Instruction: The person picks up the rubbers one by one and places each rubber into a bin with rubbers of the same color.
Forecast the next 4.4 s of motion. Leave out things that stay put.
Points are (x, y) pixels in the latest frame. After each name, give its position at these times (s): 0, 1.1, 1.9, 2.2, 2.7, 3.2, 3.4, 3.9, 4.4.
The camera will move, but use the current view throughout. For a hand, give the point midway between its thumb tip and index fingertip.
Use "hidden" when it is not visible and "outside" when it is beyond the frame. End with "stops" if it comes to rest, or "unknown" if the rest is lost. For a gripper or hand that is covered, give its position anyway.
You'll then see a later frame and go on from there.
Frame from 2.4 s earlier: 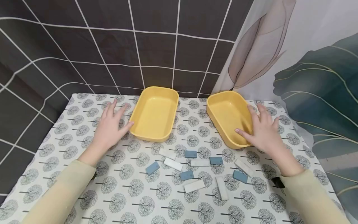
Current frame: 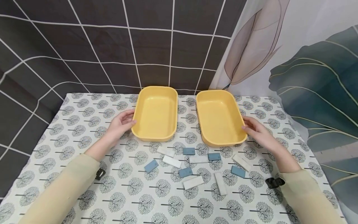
yellow plastic bin: (156, 114) (163, 113) stops
yellow plastic bin: (220, 118) (208, 116) stops
left hand: (137, 115) (145, 116) stops
right hand: (245, 121) (232, 121) (230, 120) (230, 120) (230, 120) (231, 122) (233, 120) (243, 135) (247, 152)

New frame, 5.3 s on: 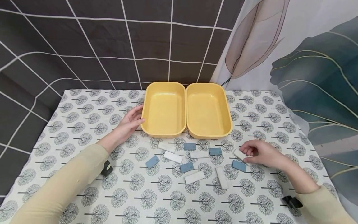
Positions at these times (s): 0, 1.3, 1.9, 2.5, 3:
white rectangular eraser: (243, 157) (241, 155) (239, 132) (219, 109) (200, 98)
right hand: (245, 158) (243, 153) (241, 131) (222, 108) (203, 95)

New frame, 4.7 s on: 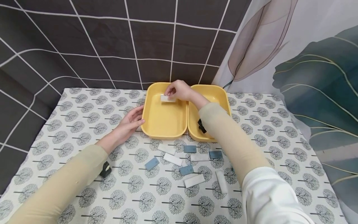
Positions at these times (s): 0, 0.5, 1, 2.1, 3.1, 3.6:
right hand: (169, 97) (168, 97) (167, 98) (169, 96) (168, 94) (172, 87)

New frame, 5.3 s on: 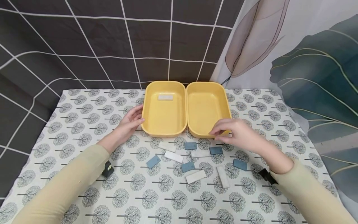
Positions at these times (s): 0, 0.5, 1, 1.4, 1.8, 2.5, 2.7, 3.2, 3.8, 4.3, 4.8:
white rectangular eraser: (223, 177) (223, 177) (223, 177) (223, 177) (223, 177) (225, 178) (224, 178) (222, 171) (214, 154) (207, 133) (198, 120)
right hand: (216, 137) (220, 158) (223, 169) (224, 173) (223, 173) (225, 176) (225, 176) (222, 171) (214, 154) (207, 132) (199, 117)

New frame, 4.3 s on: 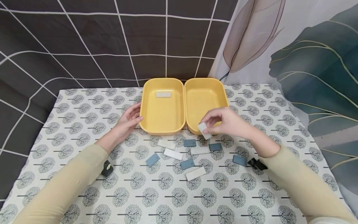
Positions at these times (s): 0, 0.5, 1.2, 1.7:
white rectangular eraser: (205, 131) (197, 117) (186, 98) (179, 91)
right hand: (206, 129) (197, 115) (184, 97) (177, 89)

